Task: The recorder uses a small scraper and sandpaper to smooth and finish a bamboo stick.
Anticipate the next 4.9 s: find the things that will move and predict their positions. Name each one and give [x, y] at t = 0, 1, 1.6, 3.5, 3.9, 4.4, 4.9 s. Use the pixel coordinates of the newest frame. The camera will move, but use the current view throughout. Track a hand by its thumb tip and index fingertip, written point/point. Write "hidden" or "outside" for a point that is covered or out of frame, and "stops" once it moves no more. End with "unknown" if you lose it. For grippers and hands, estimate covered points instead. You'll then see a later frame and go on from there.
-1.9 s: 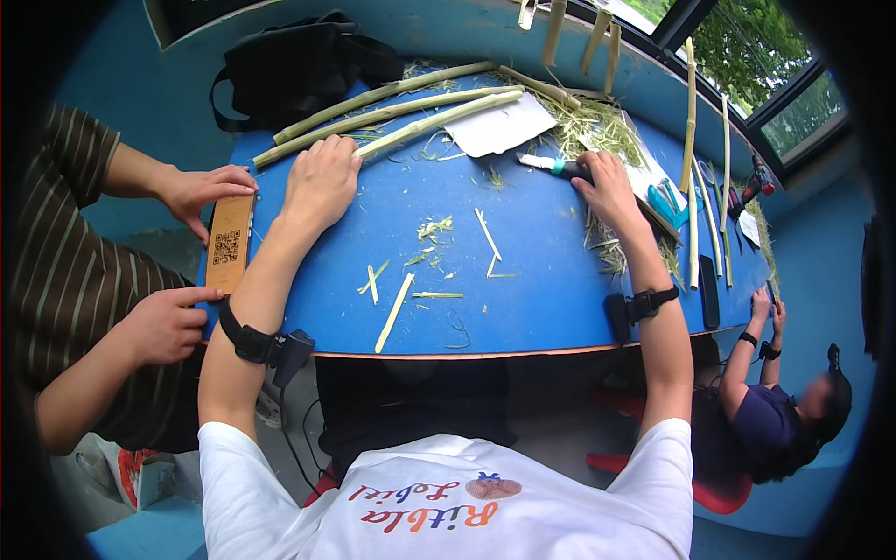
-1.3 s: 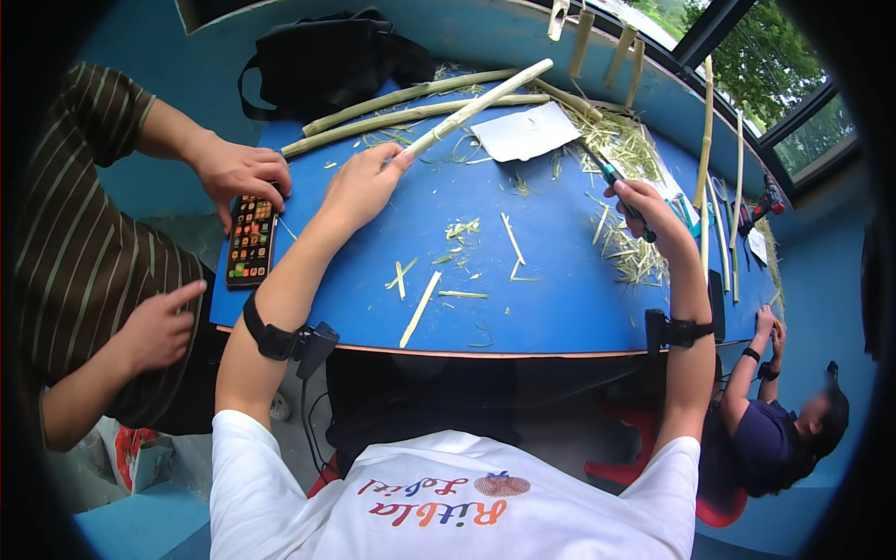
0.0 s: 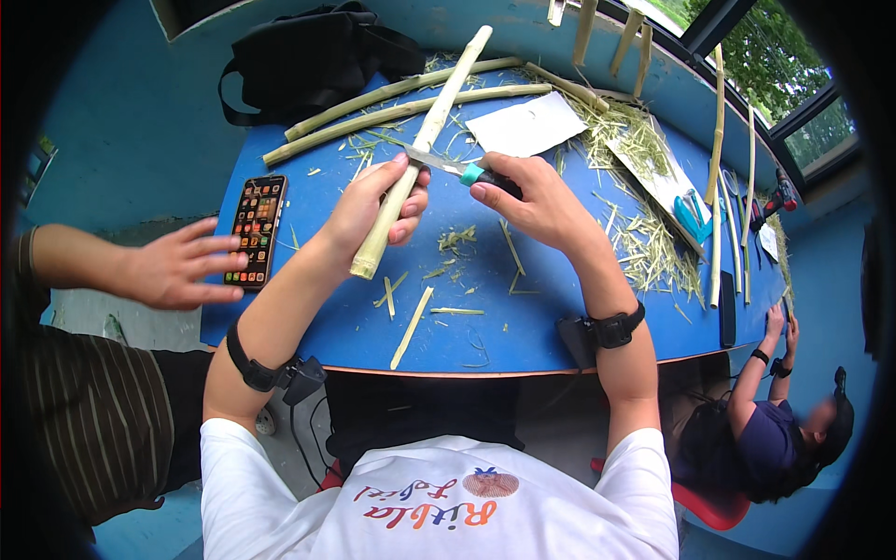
pale bamboo stick: [423, 146] [421, 132] [415, 134] [454, 155] [451, 154] [462, 176] [446, 153]
scraper knife with teal and black handle: [472, 174] [478, 160] [502, 132] [586, 119] [555, 117] [567, 121] [534, 131]
left hand: [404, 154]/[429, 182] [401, 147]/[429, 169] [422, 151]/[420, 172] [434, 185]/[431, 218] [435, 179]/[432, 213] [440, 201]/[428, 235] [426, 177]/[424, 212]
right hand: [475, 193]/[490, 187] [481, 173]/[498, 173] [500, 150]/[510, 147] [584, 128]/[590, 140] [555, 128]/[559, 135] [567, 130]/[577, 143] [538, 145]/[540, 151]

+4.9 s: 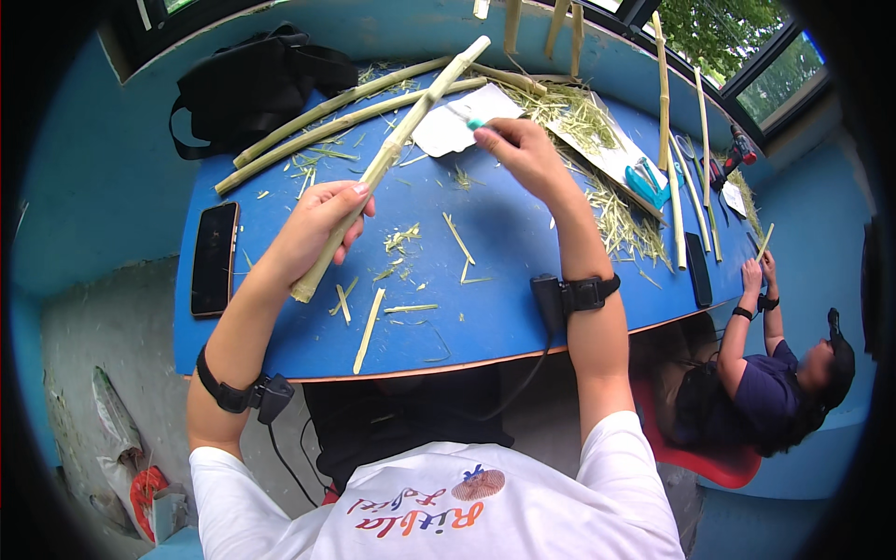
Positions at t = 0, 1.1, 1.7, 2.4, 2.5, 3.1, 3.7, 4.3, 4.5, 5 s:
pale bamboo stick: [386, 157] [387, 159] [395, 174] [383, 163] [383, 165] [388, 166] [372, 160] [390, 183] [394, 176] [385, 172]
scraper knife with teal and black handle: [476, 125] [486, 120] [490, 120] [451, 150] [454, 148] [504, 109] [432, 158] [504, 114] [524, 108] [502, 113]
left hand: [370, 183]/[373, 217] [368, 197]/[374, 225] [380, 204]/[381, 233] [377, 197]/[378, 221] [379, 197]/[380, 220] [375, 197]/[380, 224] [356, 184]/[372, 214] [374, 207]/[379, 238] stops
right hand: [481, 137]/[486, 143] [489, 131]/[498, 134] [492, 131]/[504, 134] [455, 159]/[467, 165] [458, 158]/[473, 159] [497, 121]/[506, 133] [436, 170]/[451, 174] [504, 123]/[515, 133] [518, 116]/[529, 129] [501, 120]/[511, 131]

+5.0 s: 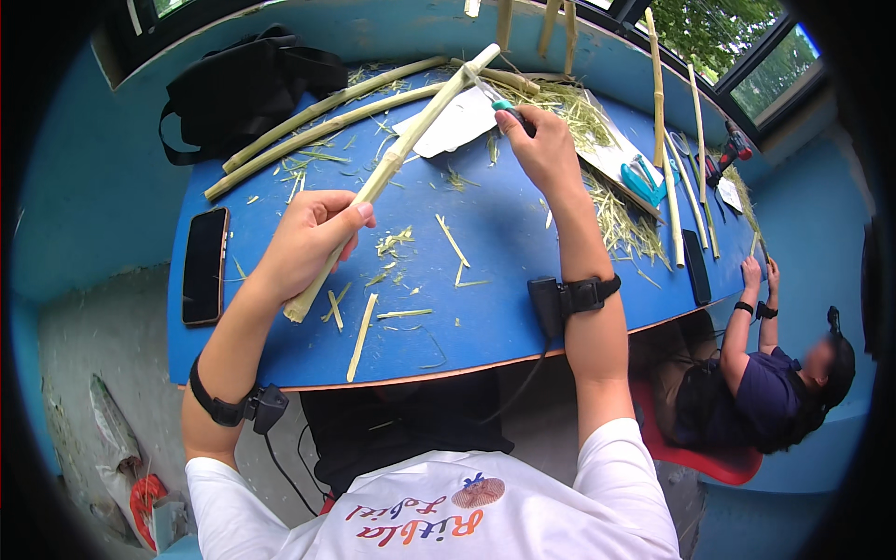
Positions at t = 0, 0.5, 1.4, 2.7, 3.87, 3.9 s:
scraper knife with teal and black handle: [503, 108] [498, 111] [505, 108] [504, 109] [469, 125] [461, 129]
left hand: [375, 205]/[377, 230] [378, 203]/[379, 224] [373, 224]/[366, 238] [378, 221]/[379, 236] [368, 214]/[373, 228] [367, 213]/[372, 229]
right hand: [502, 115]/[512, 126] [496, 121]/[500, 126] [503, 115]/[513, 128] [501, 120]/[511, 128] [472, 139]/[476, 142] [465, 146]/[468, 149]

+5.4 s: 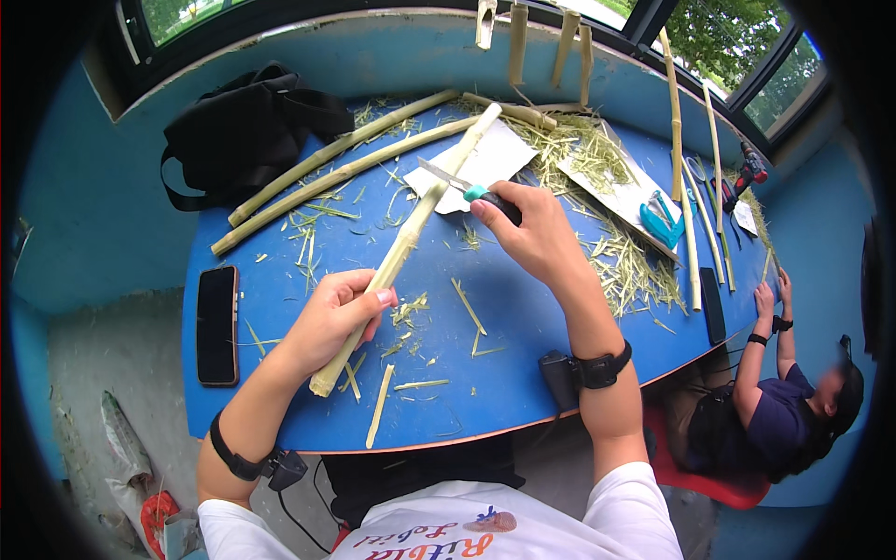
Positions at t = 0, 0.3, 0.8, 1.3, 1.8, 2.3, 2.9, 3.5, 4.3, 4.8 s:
pale bamboo stick: [406, 241] [403, 244] [398, 226] [386, 189] [410, 188] [427, 206] [421, 208] [409, 206] [401, 200] [401, 216]
scraper knife with teal and black handle: [475, 193] [464, 209] [474, 204] [437, 184] [462, 205] [497, 170] [496, 183] [462, 205] [461, 203] [461, 213]
left hand: [398, 294]/[400, 307] [392, 305]/[396, 316] [396, 254]/[404, 278] [386, 217]/[399, 235] [416, 215]/[422, 233] [424, 240]/[425, 262] [414, 253]/[416, 271] [412, 239]/[413, 258] [408, 227]/[414, 247] [413, 221]/[421, 251]
right hand: [478, 209]/[491, 210] [468, 226]/[482, 224] [480, 221]/[491, 222] [439, 195]/[450, 222] [465, 218]/[484, 228] [495, 185]/[511, 191] [496, 198]/[505, 199] [464, 221]/[480, 215] [464, 219]/[483, 216] [465, 229]/[479, 220]

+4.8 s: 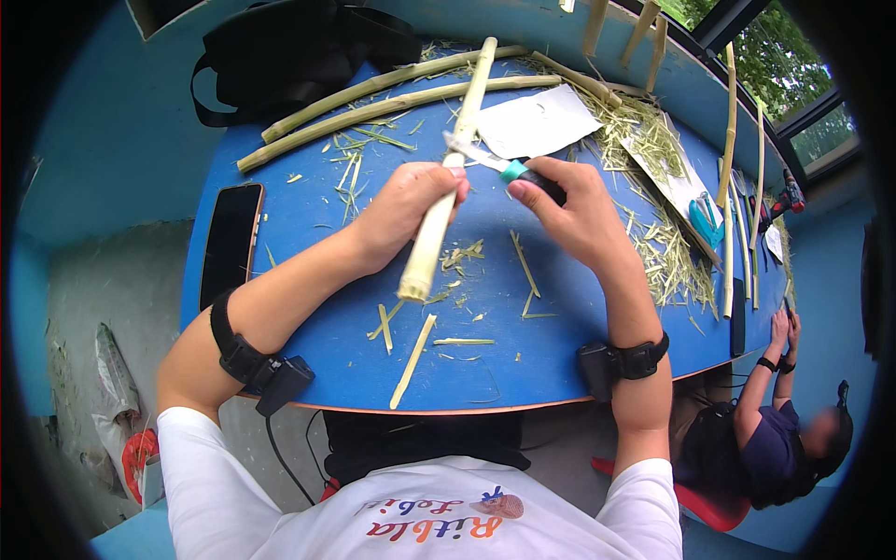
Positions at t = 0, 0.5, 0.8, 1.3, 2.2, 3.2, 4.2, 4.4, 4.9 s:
pale bamboo stick: [454, 162] [492, 194] [471, 176] [476, 178] [440, 163] [458, 167] [452, 170] [460, 170] [478, 179]
scraper knife with teal and black handle: [514, 172] [599, 128] [553, 140] [574, 127] [513, 169] [523, 159] [538, 138] [529, 146] [566, 126]
left hand: [467, 170]/[468, 203] [477, 251]/[461, 262] [473, 227]/[455, 237] [464, 240]/[452, 247] [447, 158]/[456, 199] [471, 191]/[461, 209] [464, 199]/[454, 210] [467, 212]/[454, 221] [469, 248]/[455, 247]
right hand: [517, 189]/[529, 184] [596, 135]/[604, 153] [552, 155]/[562, 158] [570, 140]/[585, 142] [516, 190]/[524, 187] [525, 174]/[535, 176] [541, 150]/[552, 162] [532, 160]/[541, 168] [565, 140]/[576, 147]

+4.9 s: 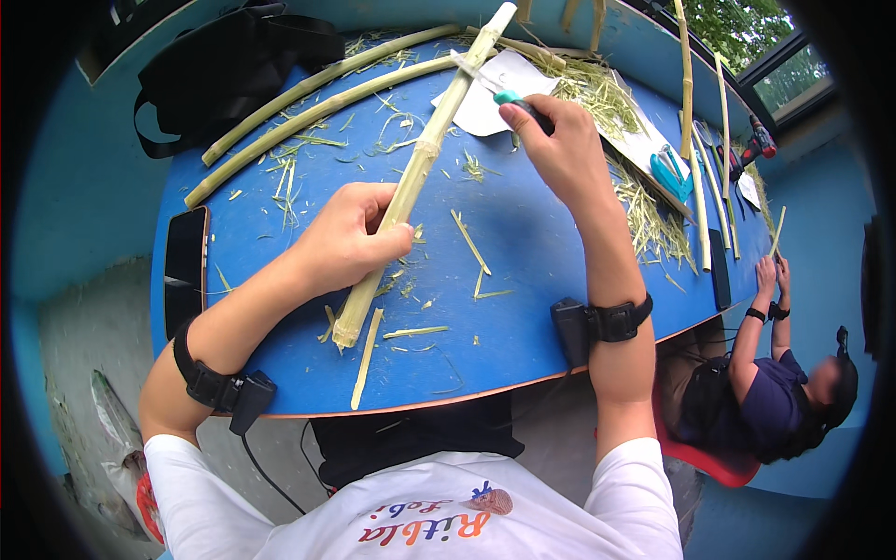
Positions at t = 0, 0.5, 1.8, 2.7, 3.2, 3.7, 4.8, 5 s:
pale bamboo stick: [419, 167] [426, 169] [418, 135] [445, 164] [441, 177] [443, 174] [394, 143] [396, 144]
scraper knife with teal and black handle: [507, 98] [581, 78] [577, 142] hidden hidden hidden hidden hidden
white-backed sandpaper sheet: [497, 91] [497, 91] [511, 76] [501, 134] [502, 154] [471, 173] [468, 157] [478, 161]
left hand: [419, 239]/[405, 240] [410, 234]/[400, 239] [419, 158]/[434, 173] [413, 200]/[391, 187] [411, 194]/[398, 179] [401, 183]/[385, 167] [355, 154]/[331, 151] [344, 151]/[322, 154]
right hand: [508, 112]/[523, 118] [575, 85]/[585, 104] [556, 82]/[558, 77] [541, 191]/[521, 174] [529, 203]/[521, 132] [509, 192]/[514, 161] [493, 178]/[502, 154] [504, 179]/[511, 159]

